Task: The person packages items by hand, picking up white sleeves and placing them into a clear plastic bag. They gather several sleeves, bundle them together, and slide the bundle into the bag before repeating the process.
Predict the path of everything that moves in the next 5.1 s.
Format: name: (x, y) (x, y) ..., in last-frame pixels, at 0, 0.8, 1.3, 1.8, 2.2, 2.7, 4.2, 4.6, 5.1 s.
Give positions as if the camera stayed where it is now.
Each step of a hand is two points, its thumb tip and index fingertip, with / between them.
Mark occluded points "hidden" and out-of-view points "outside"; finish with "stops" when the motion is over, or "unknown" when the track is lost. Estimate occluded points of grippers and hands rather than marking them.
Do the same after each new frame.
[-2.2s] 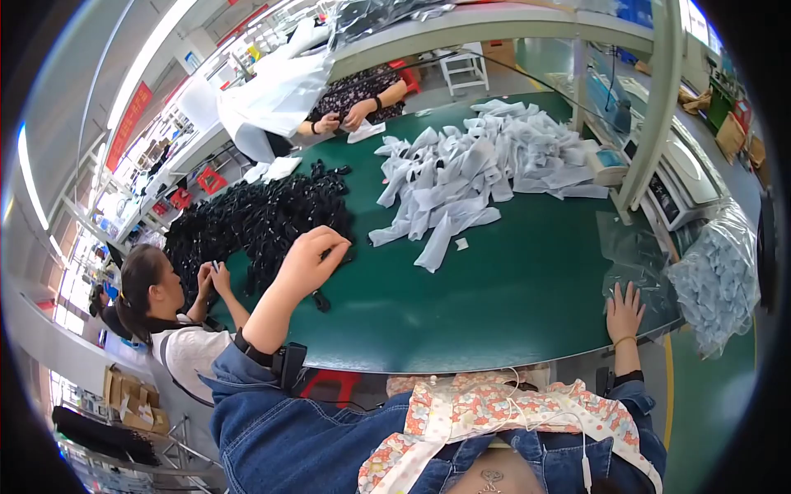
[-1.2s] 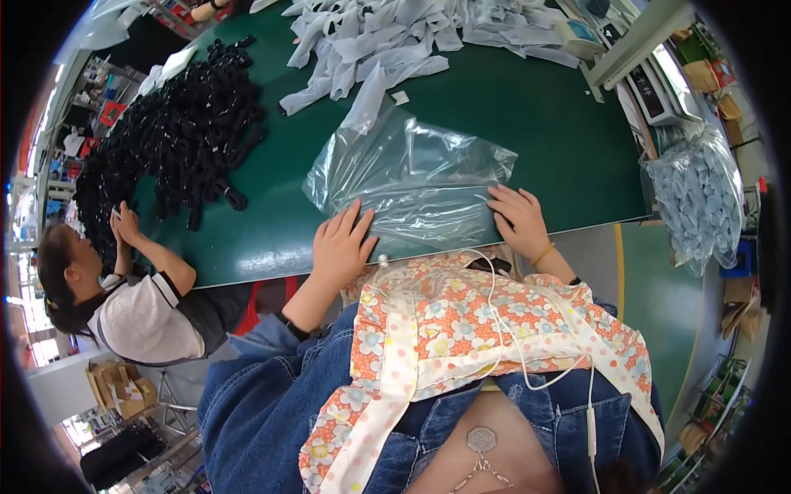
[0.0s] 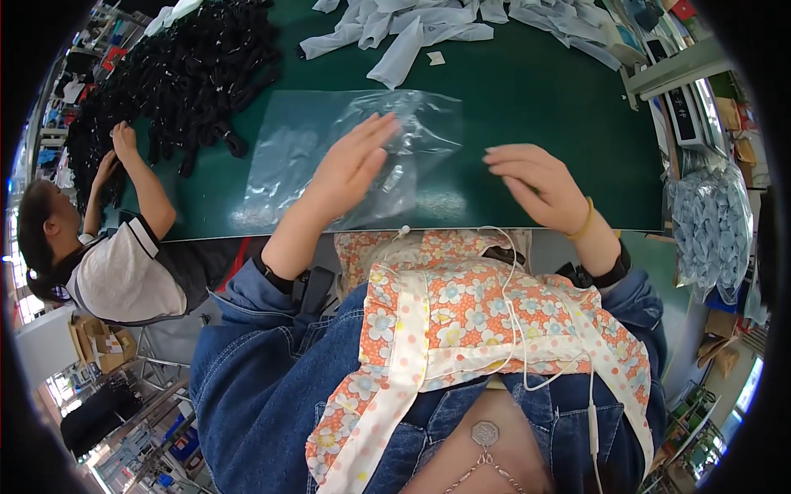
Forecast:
clear plastic bag: (346, 154) (354, 144) (333, 147) (333, 147) (333, 147) (333, 147) (333, 147) (333, 147) (323, 159)
single white sleeve: (326, 43) (326, 43) (326, 43) (326, 43) (331, 36) (319, 14) outside stops
bundle of white sleeves: hidden hidden hidden hidden hidden hidden hidden (504, 139) (490, 148)
left hand: (387, 157)/(400, 127) (247, 159)/(252, 154) (271, 75)/(259, 78) (297, 51)/(293, 53) (304, 34)/(295, 38) outside (494, 23)/(477, 13) (434, 95)/(433, 66) (385, 127)/(388, 111)
right hand: (513, 175)/(498, 164) (330, 186)/(291, 166) (509, 105)/(505, 91) (520, 100)/(520, 84) (526, 97)/(526, 81) (534, 93)/(534, 76) (558, 92)/(566, 83) (539, 137)/(549, 115) (518, 145)/(506, 129)

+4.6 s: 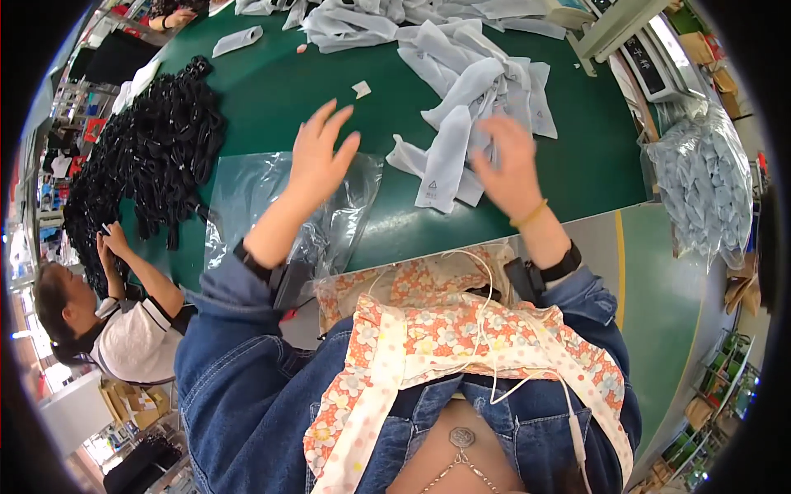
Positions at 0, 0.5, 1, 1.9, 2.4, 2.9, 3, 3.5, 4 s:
clear plastic bag: (287, 216) (273, 236) (268, 242) stops
bundle of white sleeves: (439, 167) (428, 179) (440, 197) (390, 191) (388, 185) (390, 186) (389, 186) (388, 194) (385, 195)
left hand: (356, 141)/(349, 110) (320, 187)/(320, 169) (391, 196)/(394, 177) (402, 215)/(373, 189) (403, 216)/(371, 183) (404, 214)/(373, 182) (405, 214)/(375, 180) (406, 217)/(410, 192) (405, 216)/(407, 192)
right hand: (478, 151)/(483, 124) (459, 166)/(440, 153) (454, 218)/(441, 208) (410, 222)/(402, 192) (452, 181)/(442, 160) (453, 199)/(441, 180) (448, 182)/(444, 162) (451, 178)/(444, 162) (446, 200)/(440, 175)

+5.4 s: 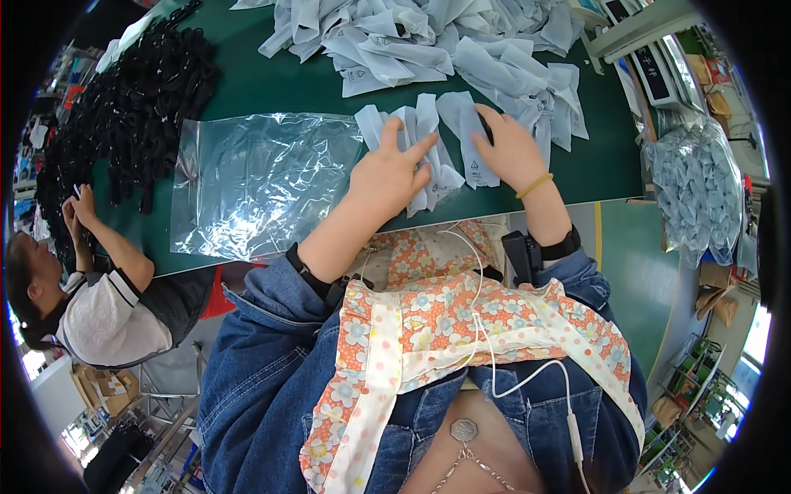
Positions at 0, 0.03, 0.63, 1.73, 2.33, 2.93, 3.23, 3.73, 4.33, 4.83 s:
clear plastic bag: (262, 184) (262, 184) (262, 184) (236, 190) (251, 196) (255, 203) (260, 201) (290, 188) (241, 177) (259, 166)
bundle of white sleeves: (408, 142) (407, 142) (401, 139) (435, 122) (429, 118) (383, 147) (388, 182) (281, 176) (244, 130) (252, 112)
left hand: (424, 167)/(435, 138) (424, 167)/(434, 138) (403, 179)/(386, 158) (308, 189)/(299, 156) (332, 195)/(330, 162) (307, 163)/(315, 138) (355, 187)/(359, 153) (305, 273)/(317, 274) (230, 246)/(241, 255) (222, 242)/(228, 255)
right hand: (482, 130)/(474, 106) (477, 137)/(473, 115) (420, 180)/(439, 117) (452, 163)/(438, 114) (453, 175)/(430, 112) (422, 194)/(395, 133) (392, 215)/(354, 175) (295, 223)/(276, 170) (224, 175)/(220, 126) (281, 238)/(257, 227)

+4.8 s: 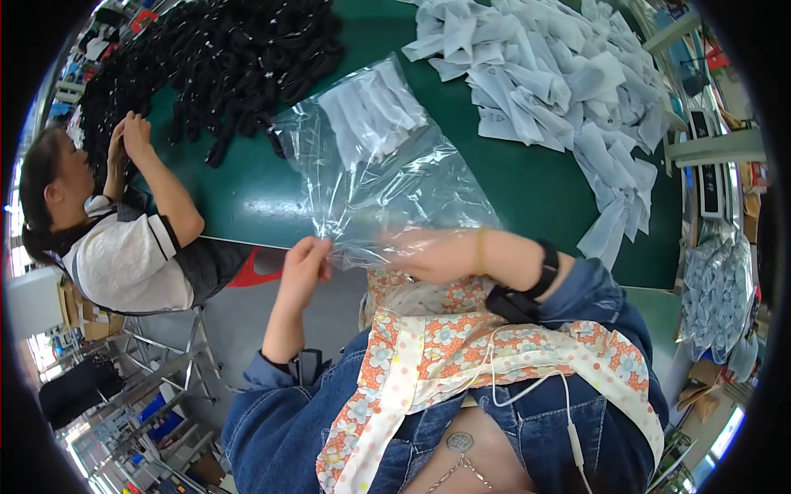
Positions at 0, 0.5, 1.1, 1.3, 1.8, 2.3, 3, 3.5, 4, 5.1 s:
clear plastic bag: (377, 173) (403, 169) stops
bundle of white sleeves: hidden (515, 119) (564, 199) (547, 204) (537, 204) (536, 202) (540, 199) (543, 197) (547, 200) (549, 194)
left hand: (322, 240)/(325, 255) (386, 191)/(384, 194) (544, 214)/(544, 194) (533, 212)/(520, 188) (535, 220)/(517, 199) (542, 230)/(523, 193) unknown
right hand: (408, 261)/(382, 241) (514, 125)/(511, 101) (563, 223)/(560, 210) (554, 225)/(555, 215) (544, 216)/(545, 207) (562, 183)/(563, 165) (588, 223)/(596, 202) (557, 218)/(559, 201) (598, 227)/(602, 218) (564, 220)/(564, 210)

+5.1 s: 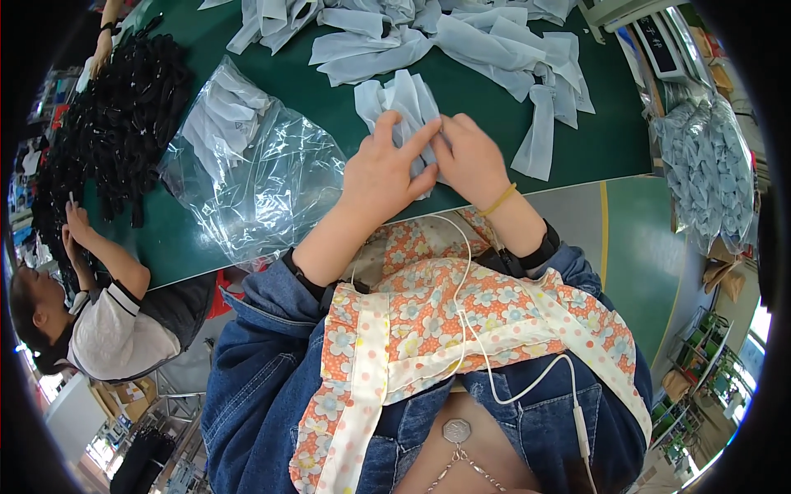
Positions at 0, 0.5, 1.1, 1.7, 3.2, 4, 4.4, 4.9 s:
clear plastic bag: (251, 165) (251, 165) (251, 165) (251, 165) (245, 176) (221, 195) (216, 186) (217, 174)
bundle of white sleeves: (400, 117) (408, 126) (406, 132) (382, 135) (342, 233) (217, 202) (204, 187) (183, 161)
left hand: (430, 168)/(435, 127) (422, 170)/(430, 128) (414, 173)/(415, 128) (374, 206)/(389, 166) (257, 219)/(272, 193) (229, 280)/(220, 289) (219, 278)/(212, 285) (230, 300)/(222, 299)
right hand: (439, 139)/(438, 127) (555, 133)/(538, 110) (456, 125)/(470, 103) (417, 188)/(407, 114) (372, 279)/(325, 236) (219, 246)/(189, 216) (196, 233)/(179, 192) (175, 215)/(149, 194)

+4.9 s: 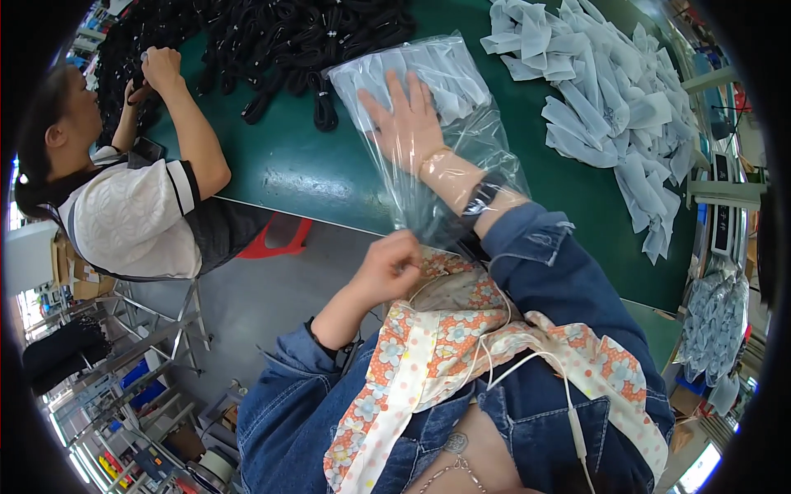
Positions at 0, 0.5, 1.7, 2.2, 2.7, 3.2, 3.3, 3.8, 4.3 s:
bundle of white sleeves: hidden hidden (596, 206) (578, 227) (592, 220) stops
left hand: (409, 270)/(408, 266) (380, 264)/(382, 257) (581, 210)/(580, 199) (574, 236)/(567, 210) (595, 246)/(601, 226) (590, 248)/(601, 232) (591, 248)/(603, 232) (589, 248)/(605, 233) (584, 243)/(603, 228)
right hand: (370, 143)/(365, 102) (528, 237)/(511, 235) (611, 250)/(614, 241) (591, 247)/(600, 237) (593, 244)/(593, 227) (612, 238)/(617, 232) (601, 239)/(602, 231) (597, 166)/(600, 155) (611, 233)/(613, 221)

